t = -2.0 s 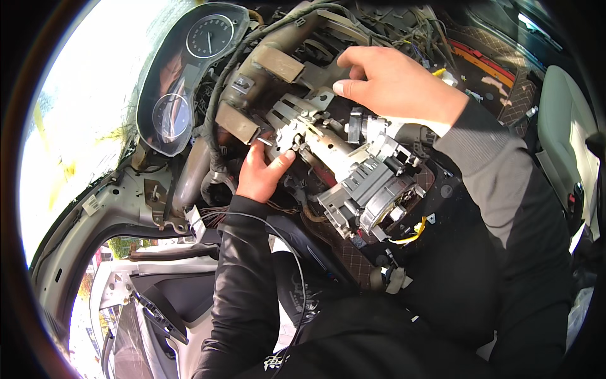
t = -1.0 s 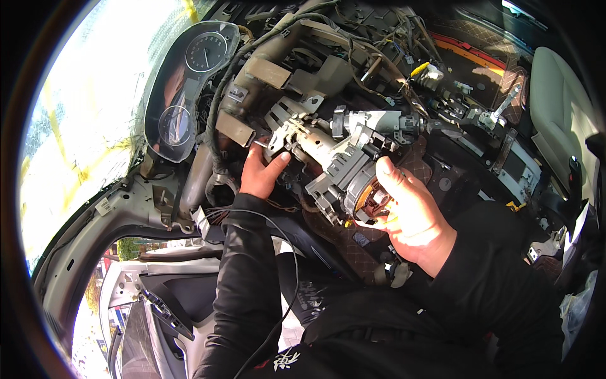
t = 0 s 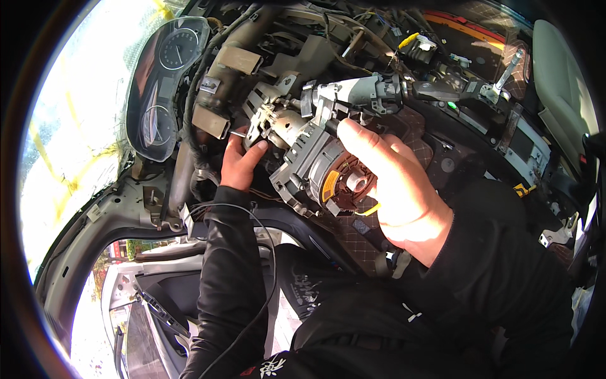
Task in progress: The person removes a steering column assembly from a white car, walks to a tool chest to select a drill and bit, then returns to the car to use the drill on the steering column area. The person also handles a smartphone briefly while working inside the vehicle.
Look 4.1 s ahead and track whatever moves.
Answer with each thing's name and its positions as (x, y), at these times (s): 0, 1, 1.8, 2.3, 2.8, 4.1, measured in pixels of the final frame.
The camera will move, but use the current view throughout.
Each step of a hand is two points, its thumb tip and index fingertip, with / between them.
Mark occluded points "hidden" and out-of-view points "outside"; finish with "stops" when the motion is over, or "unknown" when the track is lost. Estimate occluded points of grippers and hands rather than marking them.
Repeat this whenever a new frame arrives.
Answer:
steering column assembly: (308, 144) (315, 140) (330, 137) (341, 135) (339, 134) (361, 112)
left hand: (262, 142)/(255, 127) (274, 149)/(261, 127) (274, 136)/(273, 125) (285, 143)/(273, 125) (292, 150)/(262, 124) (365, 242)/(361, 228)
right hand: (355, 121)/(328, 138) (367, 123)/(351, 132) (390, 125)/(359, 138) (401, 130)/(374, 144) (407, 122)/(377, 138) (421, 99)/(398, 110)

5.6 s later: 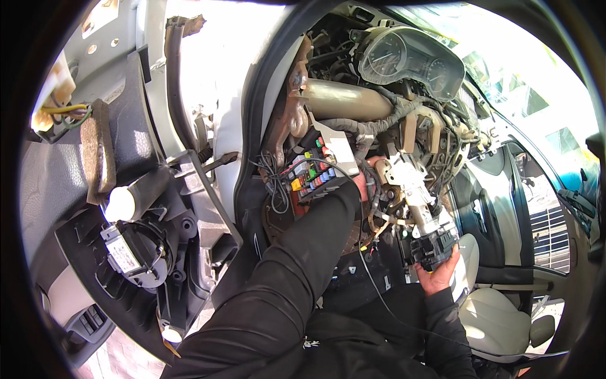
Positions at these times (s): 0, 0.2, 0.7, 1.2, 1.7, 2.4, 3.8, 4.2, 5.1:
steering column assembly: (419, 213) (419, 210) (420, 210) (432, 229) (440, 230) (436, 233) (430, 223) (445, 224) (431, 227)
white car door: (80, 237) (80, 237) (80, 237) (80, 237) (80, 237) (80, 237) (80, 237) (80, 237) (38, 225)
left hand: (381, 156)/(390, 161) (381, 156)/(390, 161) (374, 155)/(387, 163) (303, 259)/(299, 246) (269, 272)/(263, 262) (269, 270)/(262, 258) (325, 309)/(334, 284) unknown
right hand: (458, 246)/(440, 236) (457, 246)/(439, 236) (456, 245)/(439, 234) (454, 239)/(434, 224) (445, 233)/(428, 221) (440, 228)/(428, 221) (445, 237)/(430, 224) (447, 233)/(435, 236) (422, 264)/(428, 270)

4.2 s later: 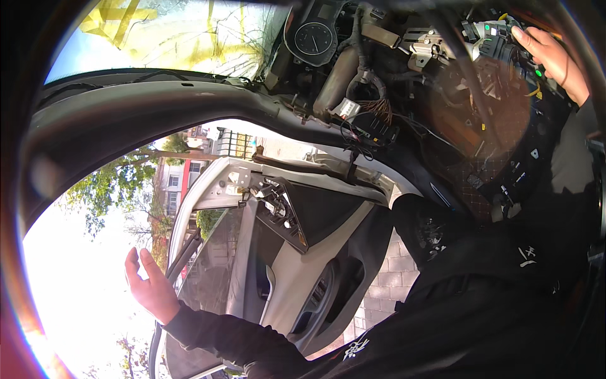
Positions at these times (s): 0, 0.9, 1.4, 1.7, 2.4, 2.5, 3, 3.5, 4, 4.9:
steering column assembly: (464, 43) (487, 50) (492, 47) stops
white car door: (265, 270) (250, 256) (217, 296) (214, 306) (187, 313) (188, 317) (207, 323) (227, 332) (248, 335) (289, 282)
left hand: (144, 251)/(137, 247) (173, 252)/(169, 256) (190, 259)/(178, 256) (205, 264)/(180, 252) (178, 319)/(181, 288) (189, 322)/(197, 297) (195, 329)/(208, 302) (207, 337)/(219, 320) (272, 372)/(285, 363) outside
right hand: (514, 36)/(524, 50) (556, 92)/(566, 92) (517, 196)/(521, 179) (459, 243)/(467, 228) (190, 267)/(173, 245) (187, 281)/(163, 256) (184, 264)/(174, 256) (185, 266)/(178, 253) (196, 289)/(169, 258) outside

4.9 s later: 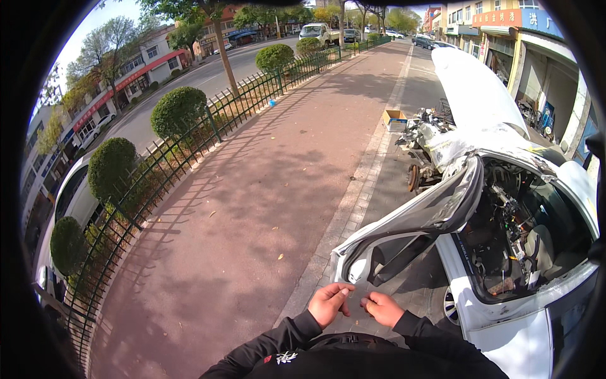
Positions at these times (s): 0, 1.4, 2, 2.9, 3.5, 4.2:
left hand: (346, 292)/(354, 289) (268, 109)/(275, 109) (317, 78)/(320, 79) (359, 68)/(361, 67) (391, 69)/(392, 71) (425, 64)/(426, 67)
right hand: (360, 300)/(364, 306) (275, 109)/(273, 115) (312, 82)/(310, 84) (366, 65)/(367, 68) (394, 73)/(394, 77) (429, 64)/(426, 67)

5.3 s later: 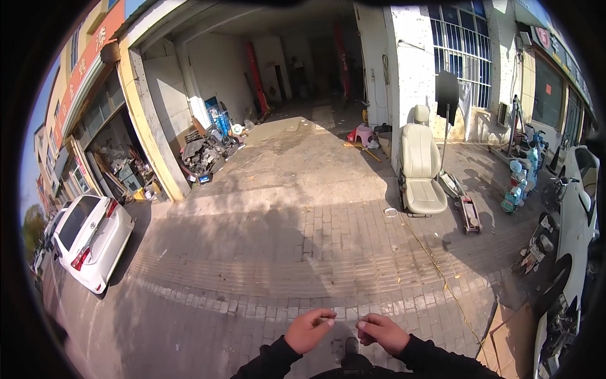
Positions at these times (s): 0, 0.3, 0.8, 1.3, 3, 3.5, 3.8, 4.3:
left hand: (334, 332)/(336, 324) (312, 254)/(309, 241) (296, 158)/(303, 152) (299, 119)/(300, 118) (327, 86)/(325, 86) (339, 81)/(337, 80) (347, 79)/(345, 78) (346, 86)/(345, 87)
right hand: (356, 336)/(353, 337) (304, 250)/(298, 259) (293, 157)/(289, 159) (297, 119)/(293, 121) (338, 86)/(340, 86) (345, 81)/(347, 81) (353, 80)/(355, 81) (356, 79)/(357, 80)

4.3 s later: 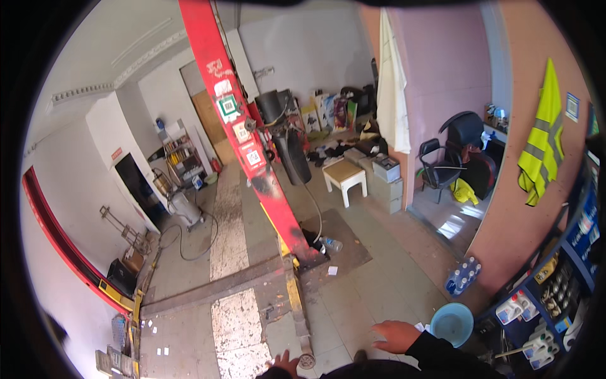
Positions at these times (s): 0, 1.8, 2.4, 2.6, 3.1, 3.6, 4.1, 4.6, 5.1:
long screwdriver with black handle: hidden hidden (320, 124) (301, 128) (273, 129) (266, 125) (262, 119) (266, 127) (260, 131)
left hand: outside/(300, 357) (292, 76)/(284, 81) (322, 122)/(324, 123) (301, 125)/(305, 126) (274, 128)/(276, 129) (268, 124)/(270, 125) (264, 119)/(265, 120) (272, 126)/(267, 127) (263, 129)/(259, 132)
right hand: (374, 348)/(372, 331) (355, 143)/(353, 145) (323, 125)/(322, 128) (305, 129)/(305, 131) (297, 130)/(298, 132) (277, 122)/(275, 123) (282, 119)/(282, 119) (280, 122)/(279, 122) (272, 128)/(274, 129)

